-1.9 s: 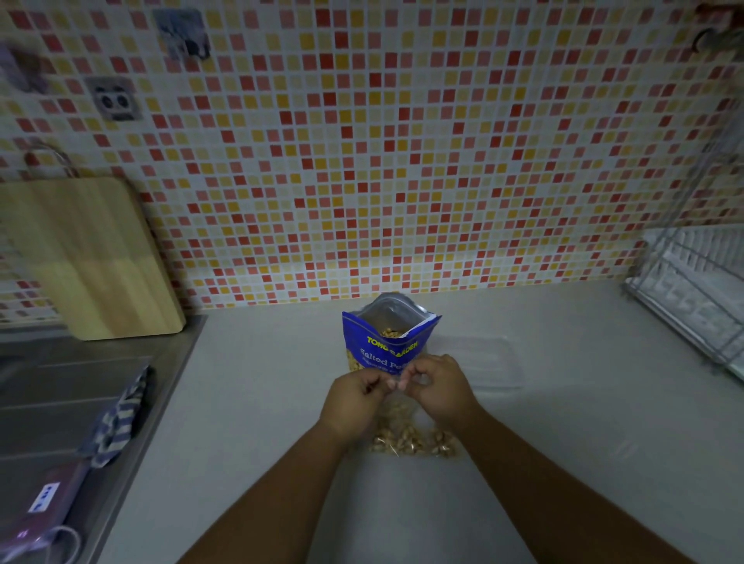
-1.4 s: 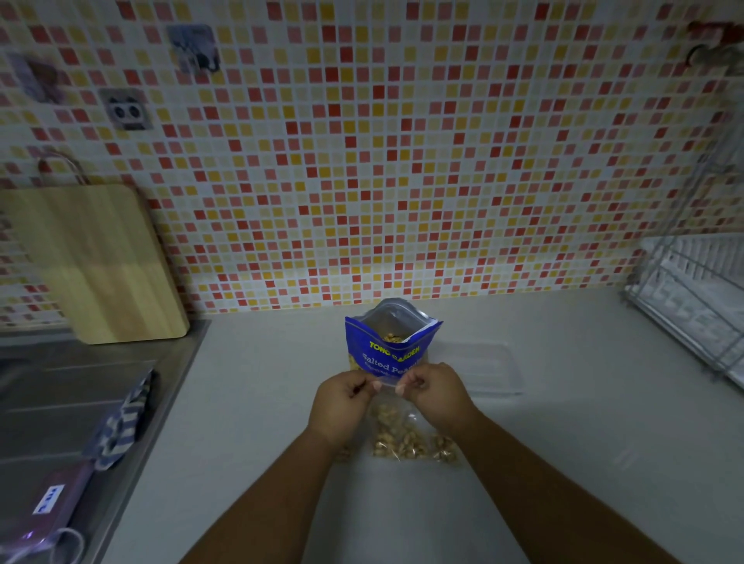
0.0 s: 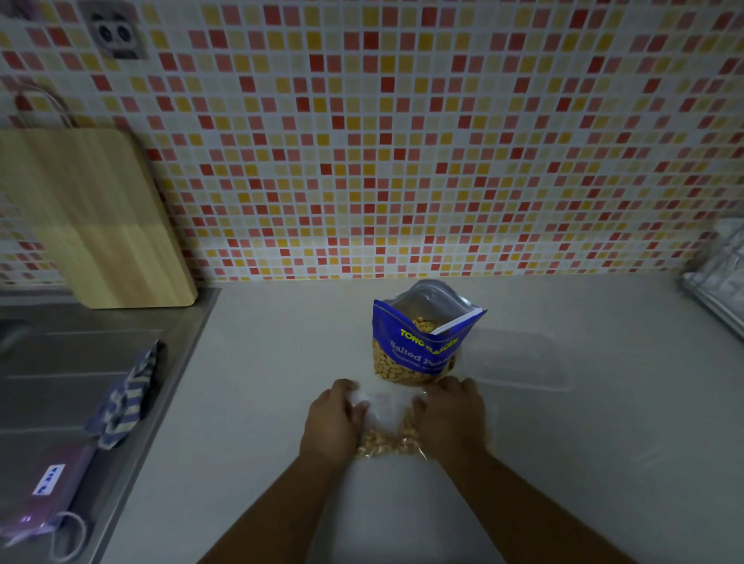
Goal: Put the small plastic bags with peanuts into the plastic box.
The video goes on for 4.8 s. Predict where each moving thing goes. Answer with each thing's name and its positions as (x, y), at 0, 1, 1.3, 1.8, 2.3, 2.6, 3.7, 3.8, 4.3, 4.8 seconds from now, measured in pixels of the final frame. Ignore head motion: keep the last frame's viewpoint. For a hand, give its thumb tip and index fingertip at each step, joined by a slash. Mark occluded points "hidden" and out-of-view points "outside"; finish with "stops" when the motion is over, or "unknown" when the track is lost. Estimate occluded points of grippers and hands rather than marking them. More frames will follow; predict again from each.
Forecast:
small clear bag of peanuts: (372, 430) (389, 457) (389, 457) (389, 457) (389, 457) (389, 457) hidden hidden hidden hidden
small clear bag of peanuts: (406, 433) (420, 413) (418, 412) (420, 412) (416, 407) (413, 417) (398, 436) (398, 435) (414, 452) (414, 452)
small clear bag of peanuts: (441, 446) (441, 446) (441, 446) (441, 446) (441, 446) (441, 446) (441, 446) (441, 446) (444, 430) (447, 414)
left hand: (365, 398)/(357, 384) (405, 394)/(407, 397) (412, 388)/(416, 394) (416, 388)/(414, 388) (408, 380)/(408, 386) (399, 387)/(404, 393) (381, 429)/(374, 409) (380, 428)/(375, 407) (421, 415)/(419, 394) (436, 394)/(437, 403)
right hand: (417, 417)/(429, 415) (426, 398)/(432, 396) (421, 395)/(426, 394) (417, 389)/(421, 390) (430, 382)/(436, 391) (439, 397)/(443, 402) (447, 404)/(444, 394) (445, 404)/(447, 396) (460, 408)/(457, 404) (457, 397)/(448, 395)

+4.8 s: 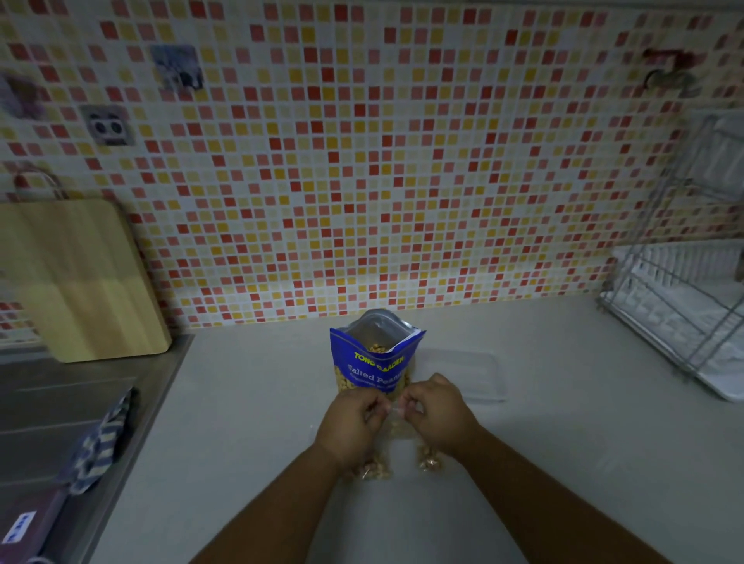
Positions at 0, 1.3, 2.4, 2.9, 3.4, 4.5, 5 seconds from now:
small clear bag of peanuts: (398, 423) (393, 424) (402, 461) stops
small clear bag of peanuts: (430, 458) (430, 458) (429, 458) (424, 421) (404, 422) (393, 429) (419, 440)
left hand: (386, 405)/(387, 414) (376, 403)/(376, 411) (374, 441)/(361, 410) (399, 415)/(395, 397) (397, 400)/(396, 404) (381, 398)/(379, 407) (342, 400)/(343, 398)
right hand: (404, 406)/(398, 406) (407, 410)/(404, 412) (434, 420)/(437, 417) (427, 404)/(422, 407) (409, 402)/(406, 405) (416, 406)/(410, 410) (431, 416)/(426, 412)

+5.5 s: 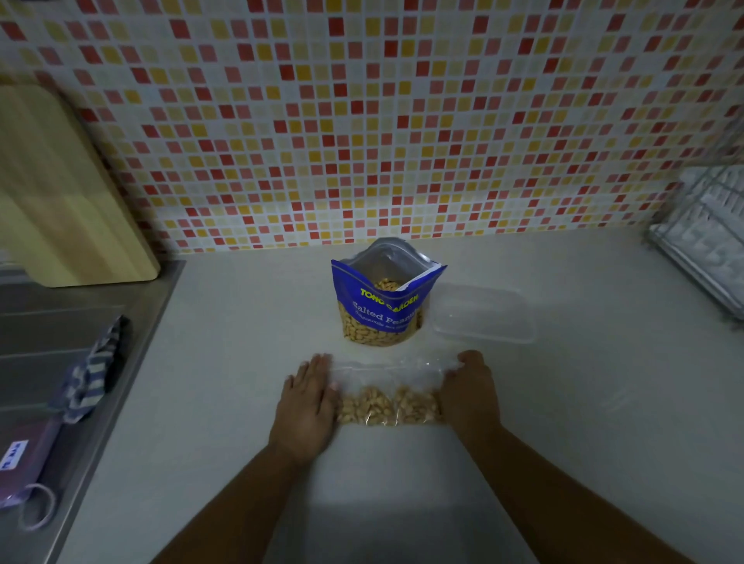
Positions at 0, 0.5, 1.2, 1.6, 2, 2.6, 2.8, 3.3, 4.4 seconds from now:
clear plastic box: (482, 315) (482, 315) (482, 315) (473, 318) (484, 336) (476, 368) (478, 370) (489, 367) (487, 369)
clear plastic lid: (482, 310) (482, 310) (482, 310) (474, 314) (485, 331) (478, 360) (479, 362) (491, 304) (458, 303)
left hand: (332, 384)/(327, 353) (341, 385)/(328, 356) (497, 353)/(485, 273) (468, 348)/(458, 274) (481, 358)/(471, 292) (472, 407)/(454, 312) (477, 408)/(447, 309) (474, 405)/(442, 316) (470, 404)/(446, 328)
right hand: (450, 377)/(457, 359) (433, 370)/(438, 354) (493, 315)/(500, 266) (479, 346)/(476, 276) (491, 372)/(485, 296) (493, 414)/(482, 328) (498, 428)/(479, 332) (497, 340)/(505, 276) (471, 334)/(461, 297)

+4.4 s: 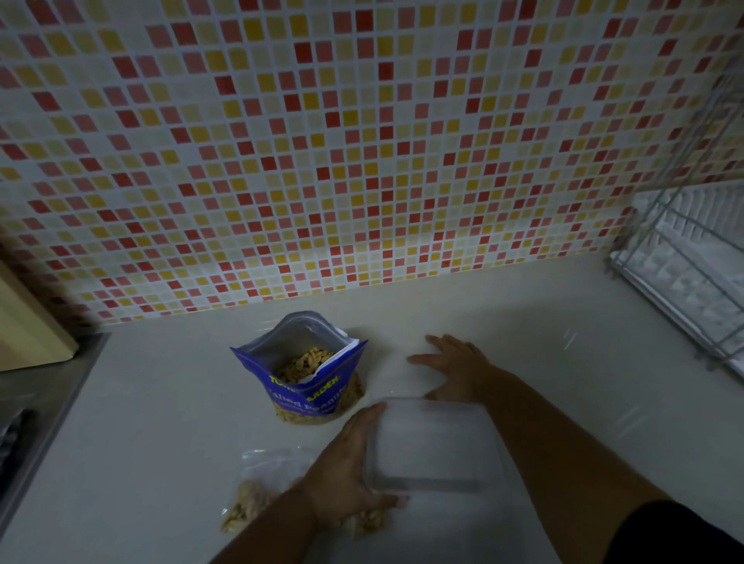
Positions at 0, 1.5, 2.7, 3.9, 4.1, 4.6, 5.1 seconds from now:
small clear bag of peanuts: (245, 498) (245, 498) (245, 498) (245, 498) (245, 498) (338, 497) (318, 500)
small clear bag of peanuts: hidden hidden (369, 516) (369, 516) (369, 516) (356, 514) (325, 509)
small clear bag of peanuts: hidden (270, 506) (423, 449) (421, 462) (407, 468) hidden hidden
small clear bag of peanuts: hidden (284, 510) (438, 453) (435, 468) (426, 474) hidden hidden
small clear bag of peanuts: (366, 521) (298, 513) (454, 465) (450, 487) (434, 496) stops
left hand: (409, 501)/(384, 400) (257, 480)/(261, 455) (418, 422)/(405, 426) (407, 428)/(410, 415) (351, 430)/(356, 432) (313, 473)/(324, 453) (308, 460)/(314, 469)
right hand: (419, 398)/(410, 353) (282, 477)/(291, 445) (430, 407)/(434, 395) (439, 432)/(443, 421) (385, 424)/(389, 418) (351, 506)/(363, 481) (311, 452)/(327, 443)

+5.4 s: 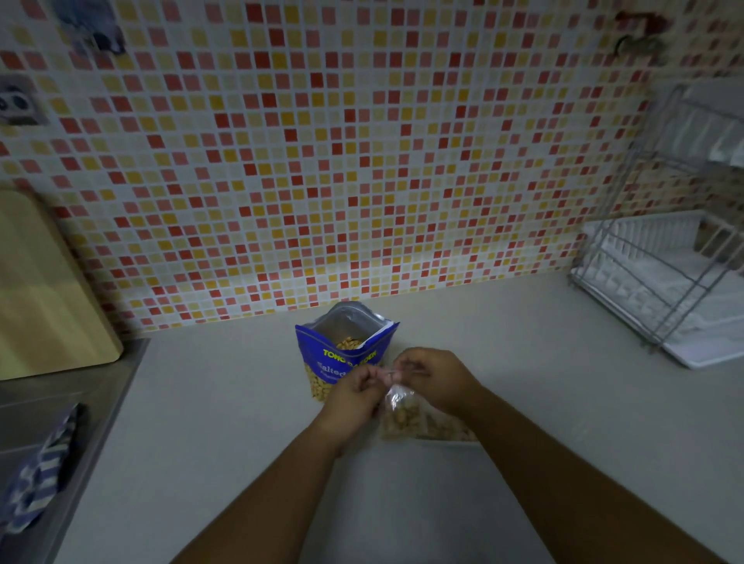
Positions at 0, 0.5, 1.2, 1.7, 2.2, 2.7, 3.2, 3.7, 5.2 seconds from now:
clear plastic lid: hidden hidden hidden (424, 353) (420, 357) (434, 330) (449, 342) (445, 416) (444, 410)
small clear bag of peanuts: (396, 412) (441, 421) (437, 421) (424, 428) (424, 428) (424, 428) (424, 428) (424, 428) hidden
small clear bag of peanuts: (407, 412) (470, 420) (455, 421) hidden hidden hidden hidden hidden hidden
left hand: (391, 380)/(391, 386) (412, 389)/(427, 388) (427, 409)/(419, 412) (437, 455)/(402, 369) (437, 451)/(398, 368) (439, 454)/(395, 369) (439, 457)/(393, 372) (439, 461)/(389, 373) (447, 439)/(411, 369)
right hand: (390, 376)/(391, 374) (475, 393)/(467, 393) (460, 407)/(465, 414) (429, 362)/(434, 329) (425, 382)/(430, 337) (456, 312)/(451, 314) (472, 318)/(466, 316) (442, 383)/(435, 385) (456, 378)/(451, 372)

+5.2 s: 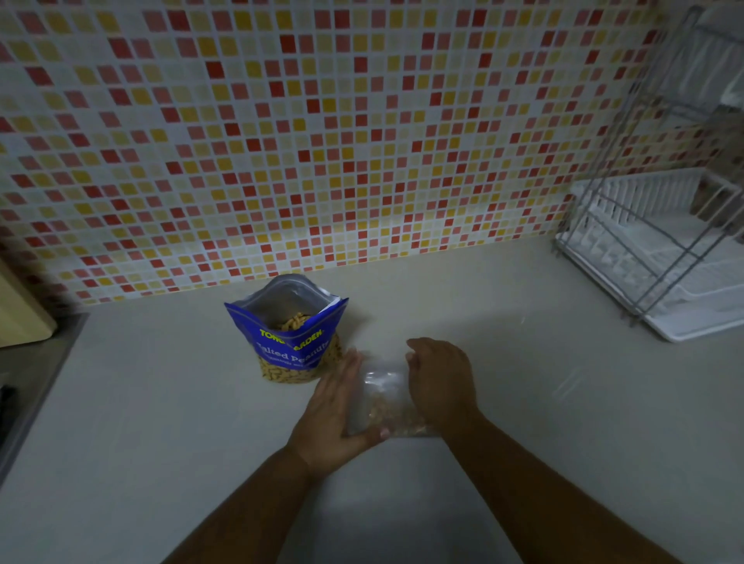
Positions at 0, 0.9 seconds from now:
clear plastic box: (398, 405) (393, 352)
clear plastic lid: (398, 393) (393, 344)
left hand: (392, 429)/(361, 349) (392, 349)/(382, 317)
right hand: (414, 357)/(411, 350) (394, 331)/(396, 322)

